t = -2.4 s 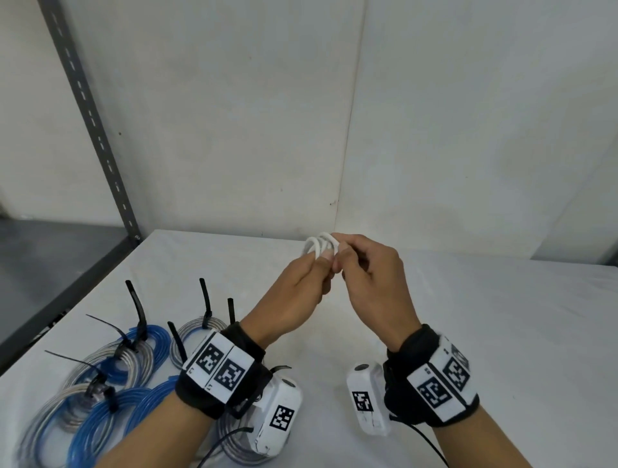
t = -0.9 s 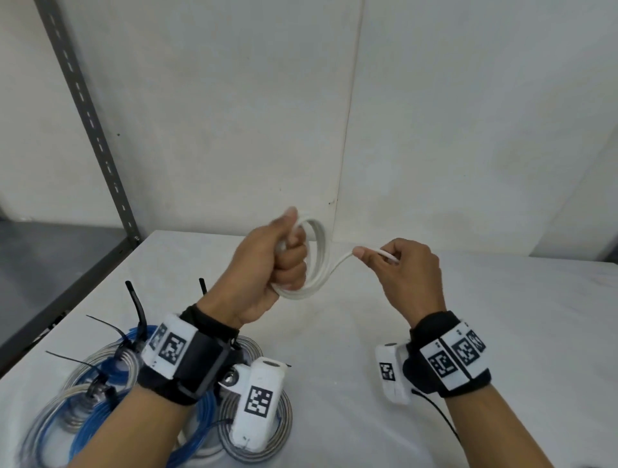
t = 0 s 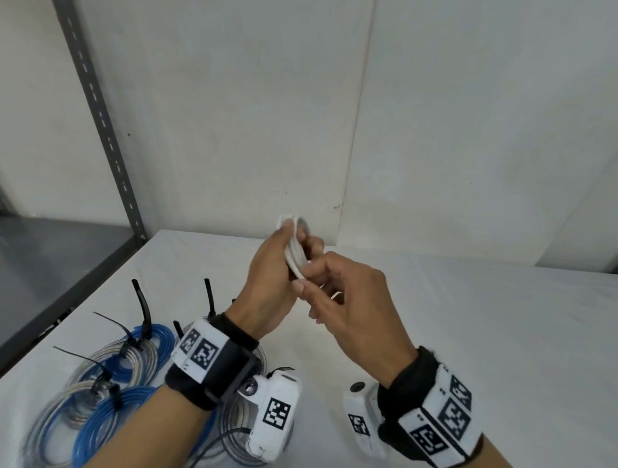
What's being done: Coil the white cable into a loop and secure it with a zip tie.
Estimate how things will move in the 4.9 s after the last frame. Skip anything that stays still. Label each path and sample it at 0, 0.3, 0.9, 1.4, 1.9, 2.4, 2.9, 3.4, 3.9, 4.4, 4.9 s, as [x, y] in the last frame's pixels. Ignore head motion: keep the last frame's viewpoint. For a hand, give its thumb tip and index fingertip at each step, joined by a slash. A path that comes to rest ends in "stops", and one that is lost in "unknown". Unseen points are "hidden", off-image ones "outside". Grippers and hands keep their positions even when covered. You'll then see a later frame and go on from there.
white cable: [295, 249] [297, 251] [306, 254] [312, 288] [315, 299] [317, 299] [325, 297] [337, 296] [371, 313] [444, 377] [378, 313]
black zip tie: hidden hidden hidden hidden hidden hidden hidden hidden outside outside [506, 334]
left hand: [287, 218]/[301, 241] [256, 205]/[272, 241] [272, 218]/[277, 258] [311, 225]/[316, 271] [332, 236]/[312, 280] [321, 242]/[320, 280] [323, 242]/[304, 278] [336, 239]/[326, 279] [377, 257]/[353, 286] [457, 318]/[428, 341] [371, 260]/[349, 294]
right hand: [296, 282]/[302, 285] [315, 288]/[334, 288] [337, 253]/[323, 255] [330, 259]/[317, 241] [333, 274]/[311, 240] [324, 279]/[328, 261] [327, 267]/[347, 261] [338, 268]/[359, 263] [380, 275]/[390, 270] outside [442, 304]/[429, 300]

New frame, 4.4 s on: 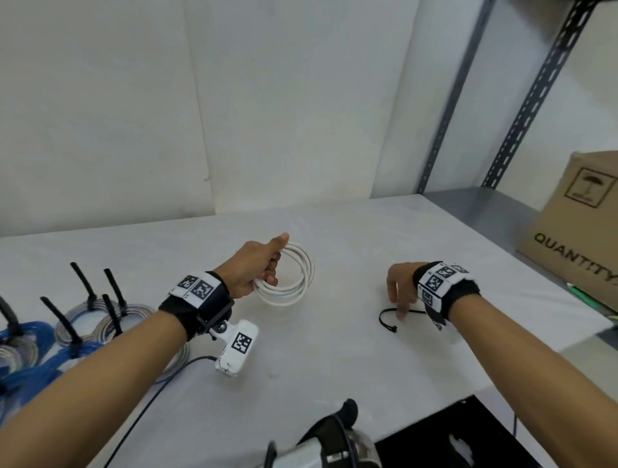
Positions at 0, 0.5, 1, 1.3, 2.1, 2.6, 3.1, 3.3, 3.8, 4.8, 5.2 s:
white cable: [286, 275] [232, 245] [199, 237] [200, 244] [199, 244] [200, 243] [201, 239] [201, 240] [206, 245] [228, 262] [228, 264]
black zip tie: [396, 310] [250, 212] [192, 195] [186, 202] [185, 202] [182, 201] [188, 210] [190, 211] [191, 217] [211, 214] [208, 209]
left hand: [289, 235]/[271, 255] [220, 208]/[205, 236] [179, 200]/[170, 231] [189, 199]/[180, 236] [190, 210]/[190, 237] [194, 212]/[203, 224] [195, 210]/[204, 210] [198, 212]/[206, 209] [205, 221]/[213, 219] [222, 229]/[234, 233] [228, 227]/[234, 238]
right hand: [400, 313]/[398, 303] [270, 225]/[261, 225] [211, 225]/[212, 212] [209, 226]/[208, 217] [211, 213]/[205, 227] [226, 199]/[215, 207] [220, 207]/[220, 216] [220, 208]/[220, 216] [219, 212]/[216, 214] [241, 197]/[239, 201] [242, 193]/[241, 196]

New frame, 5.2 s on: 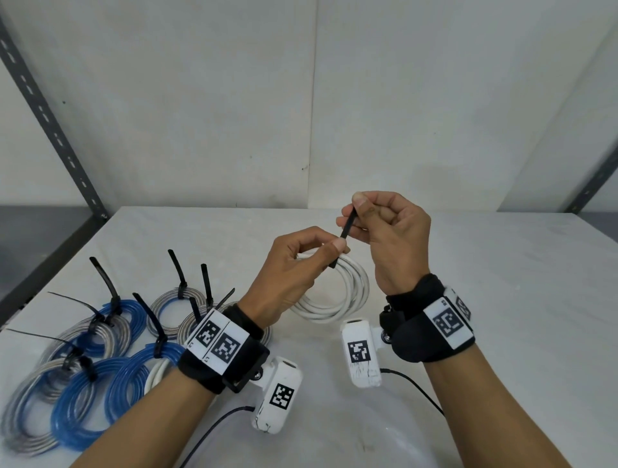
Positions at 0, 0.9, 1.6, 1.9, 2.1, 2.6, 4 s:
white cable: [331, 288] [322, 280] [319, 281] [328, 283] [333, 287] [333, 271] [265, 380]
black zip tie: [344, 235] [329, 238] [332, 228] [337, 227] [343, 225] [345, 190] [265, 326]
left hand: [339, 241]/[342, 255] [329, 229]/[328, 247] [332, 230]/[328, 252] [336, 230]/[332, 253] [339, 228]/[339, 254] [318, 191]/[323, 212] [261, 330]/[254, 324]
right hand: [362, 198]/[358, 201] [334, 214]/[323, 220] [334, 215]/[326, 223] [340, 212]/[330, 218] [346, 210]/[334, 216] [346, 168]/[342, 179] [269, 347]/[290, 343]

